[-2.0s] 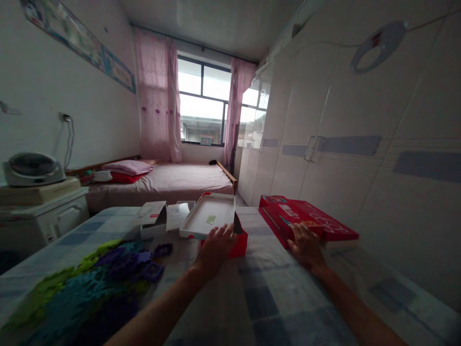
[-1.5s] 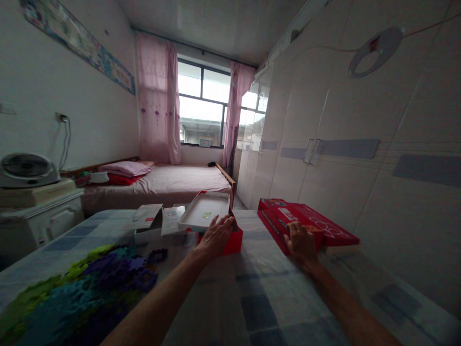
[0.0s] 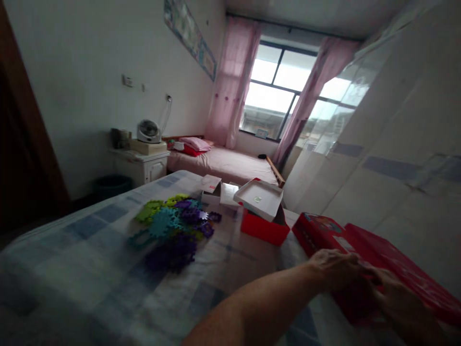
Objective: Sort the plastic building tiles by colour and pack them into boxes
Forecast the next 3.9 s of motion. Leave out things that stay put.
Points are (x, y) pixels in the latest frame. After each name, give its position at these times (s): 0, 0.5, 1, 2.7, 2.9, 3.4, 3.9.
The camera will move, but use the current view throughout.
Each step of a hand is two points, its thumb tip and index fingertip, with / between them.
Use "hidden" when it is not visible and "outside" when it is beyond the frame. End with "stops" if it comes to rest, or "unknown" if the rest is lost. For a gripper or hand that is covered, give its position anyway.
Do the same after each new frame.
red shoebox with hinged lid: (333, 258) (319, 269) (320, 288) hidden hidden (70, 194) hidden
bunch of orange plastic tiles: hidden hidden hidden (295, 267) (247, 231) (195, 224) (182, 233)
left hand: (358, 275)/(368, 274) (338, 290)/(348, 292) (339, 317)/(347, 313) (266, 297)/(270, 296) (227, 262)/(234, 260) (211, 256)/(219, 254) (217, 256)/(226, 256)
right hand: (361, 275)/(355, 271) (343, 284)/(338, 270) (353, 305)/(327, 268) (378, 201)/(369, 219) (279, 159)/(281, 174) (207, 146)/(222, 157) (190, 153)/(207, 162)

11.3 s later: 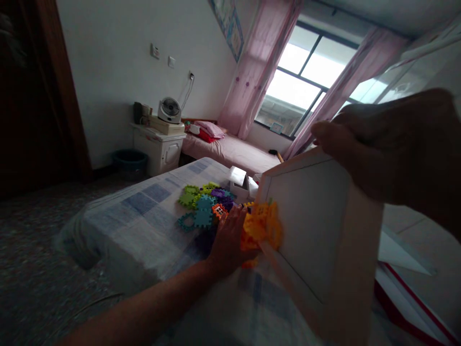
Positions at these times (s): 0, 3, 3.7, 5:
small box lid with white inside and green sticker: (279, 188) (279, 188) (281, 188) (294, 199)
red shoebox with hinged lid: (396, 255) (396, 255) (396, 255) (346, 232)
large shallow white cardboard tray: (317, 235) (397, 271) stops
bunch of yellow plastic tiles: (261, 229) (239, 227) stops
left hand: (260, 250)/(247, 211) (293, 291)/(304, 293) (293, 291)/(301, 277) (300, 300)/(295, 292)

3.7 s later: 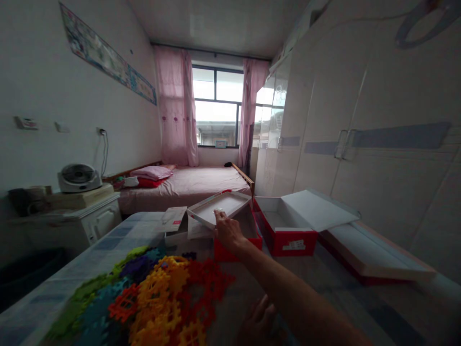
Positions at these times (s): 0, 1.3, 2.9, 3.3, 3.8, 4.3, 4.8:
small box lid with white inside and green sticker: (220, 209) (234, 214) stops
bunch of orange plastic tiles: (198, 286) (198, 286) (198, 286) (212, 287) (215, 283) (224, 285) (206, 296)
bunch of yellow plastic tiles: (162, 298) (162, 298) (162, 298) (162, 298) (176, 331) outside outside
pile of mixed-colour plastic tiles: (104, 293) (104, 293) (104, 293) (106, 317) (117, 328) outside (129, 329)
left hand: (279, 331)/(280, 302) (287, 344)/(280, 333) (172, 223)/(170, 222) (104, 282)/(105, 273) (148, 271)/(149, 259) (207, 263)/(209, 252) (154, 249)/(153, 243)
right hand: (217, 228)/(214, 216) (283, 239)/(281, 223) (193, 248)/(190, 238) (217, 291)/(217, 266) (209, 308)/(212, 269) (220, 294)/(220, 265) (214, 308)/(216, 268)

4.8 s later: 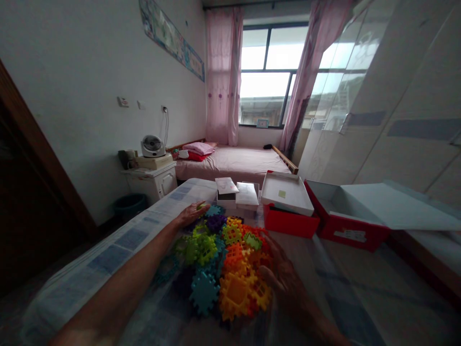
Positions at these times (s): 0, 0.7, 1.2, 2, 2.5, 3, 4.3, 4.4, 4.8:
bunch of orange plastic tiles: (245, 257) (243, 265) (251, 276) (267, 272) hidden hidden hidden hidden hidden
bunch of yellow plastic tiles: (241, 286) (246, 303) (244, 312) (272, 327) hidden hidden hidden hidden hidden
pile of mixed-colour plastic tiles: (203, 255) (212, 272) (220, 273) (230, 275) (241, 276) (245, 277) (255, 286) stops
left hand: (210, 207)/(207, 203) (253, 226)/(249, 216) (213, 265)/(214, 225) (259, 301)/(259, 254) (225, 214)/(221, 206) (235, 224)/(231, 216) (231, 250)/(229, 234) (242, 251)/(242, 235) (263, 217)/(265, 220)
right hand: (263, 266)/(265, 236) (265, 259)/(266, 234) (277, 256)/(278, 232) (283, 252)/(275, 238) (300, 243)/(291, 234) (292, 246)/(287, 236) (299, 243)/(292, 234) (301, 242)/(293, 234) (304, 241)/(297, 235)

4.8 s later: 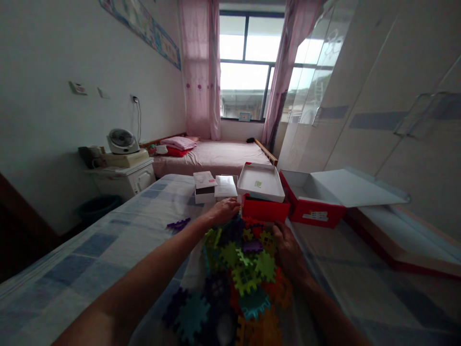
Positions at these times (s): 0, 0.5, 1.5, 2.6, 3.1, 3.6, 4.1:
large flat red patterned lid: (389, 251) (389, 251) (389, 251) (389, 251) (392, 247) (396, 243) (400, 241)
large shallow white cardboard tray: (401, 234) (401, 234) (401, 234) (401, 234) (403, 232) (406, 229) (413, 229)
pile of mixed-colour plastic tiles: (234, 274) (230, 277) (233, 263) (233, 263) (233, 263) (233, 263) (232, 271)
left hand: (241, 207)/(243, 210) (237, 215)/(237, 220) outside/(232, 302) unknown
right hand: (276, 226)/(271, 221) (269, 229)/(265, 223) outside/(301, 296) outside unknown

